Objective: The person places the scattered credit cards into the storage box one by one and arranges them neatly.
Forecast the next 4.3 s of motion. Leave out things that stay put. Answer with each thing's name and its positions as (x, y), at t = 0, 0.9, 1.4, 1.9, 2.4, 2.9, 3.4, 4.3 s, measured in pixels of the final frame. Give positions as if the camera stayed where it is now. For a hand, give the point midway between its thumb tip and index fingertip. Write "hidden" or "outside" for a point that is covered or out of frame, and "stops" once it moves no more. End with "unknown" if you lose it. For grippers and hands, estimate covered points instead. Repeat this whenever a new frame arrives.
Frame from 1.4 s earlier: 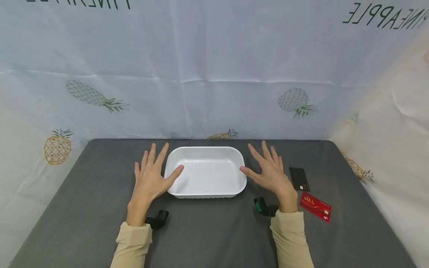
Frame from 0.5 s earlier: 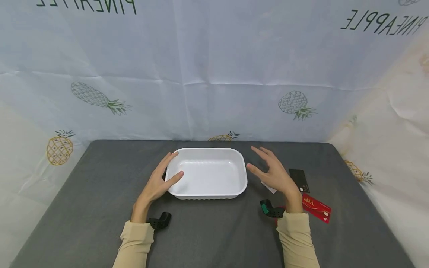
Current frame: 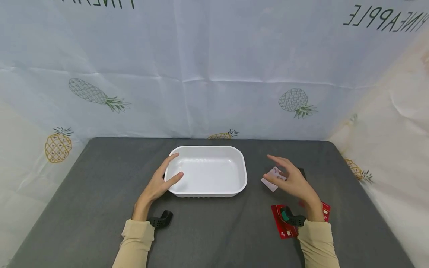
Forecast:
right hand: (268, 169) (280, 180) (277, 183) (274, 186) (276, 187) (275, 186) stops

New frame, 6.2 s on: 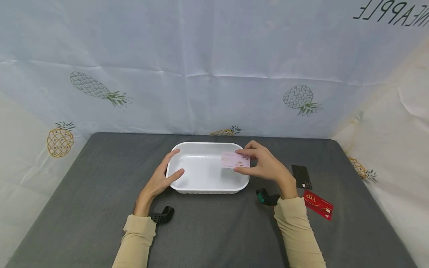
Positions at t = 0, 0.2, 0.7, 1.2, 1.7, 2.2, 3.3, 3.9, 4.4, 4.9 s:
pink patterned card: (236, 160) (228, 160) (211, 161) (201, 164) (195, 165) stops
right hand: (236, 163) (229, 163) (210, 163) (199, 165) (194, 167) (192, 167) (193, 166) (195, 166) (202, 166) (211, 167)

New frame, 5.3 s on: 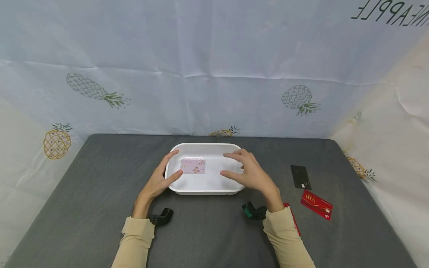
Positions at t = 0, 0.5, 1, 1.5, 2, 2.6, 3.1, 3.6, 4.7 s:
black card: (301, 177) (301, 177) (301, 177) (301, 177) (301, 177) (301, 177) (298, 175) (297, 174) (296, 170)
right hand: (223, 166) (240, 167) (258, 172) (287, 180) (303, 188) (304, 181) (302, 178) (300, 178) (298, 173)

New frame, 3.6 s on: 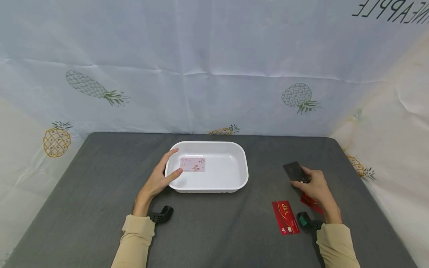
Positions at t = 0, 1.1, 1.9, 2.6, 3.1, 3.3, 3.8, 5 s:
black card: (296, 173) (295, 168) (283, 158) (262, 154) (247, 154) (241, 154) (226, 157) (221, 164)
right hand: (300, 176) (298, 171) (285, 160) (264, 156) (249, 156) (243, 156) (227, 159) (221, 166)

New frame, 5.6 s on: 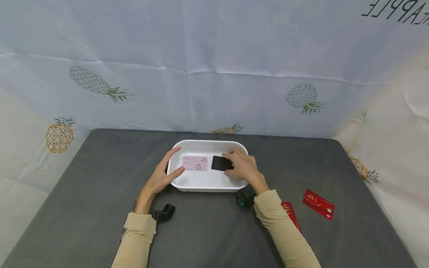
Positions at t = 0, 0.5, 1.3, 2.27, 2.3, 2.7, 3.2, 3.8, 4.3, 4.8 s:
red VIP card: (290, 214) (290, 214) (290, 214) (290, 214) (290, 214) (290, 214) (290, 214) (290, 214) (290, 214) (294, 223)
right hand: (223, 164) (221, 164) (223, 160) (236, 160) (236, 160) (245, 164) (258, 176) (276, 192) (282, 206) (281, 211)

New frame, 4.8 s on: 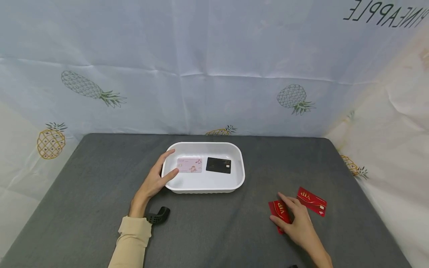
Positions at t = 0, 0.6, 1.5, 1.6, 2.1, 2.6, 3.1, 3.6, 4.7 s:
red VIP card: (281, 214) (283, 214) (281, 214) (282, 214) (281, 213) (279, 203) (268, 186) (251, 177) (215, 171)
right hand: (275, 209) (282, 215) (279, 219) (279, 218) (280, 216) (278, 208) (267, 190) (251, 180) (216, 173)

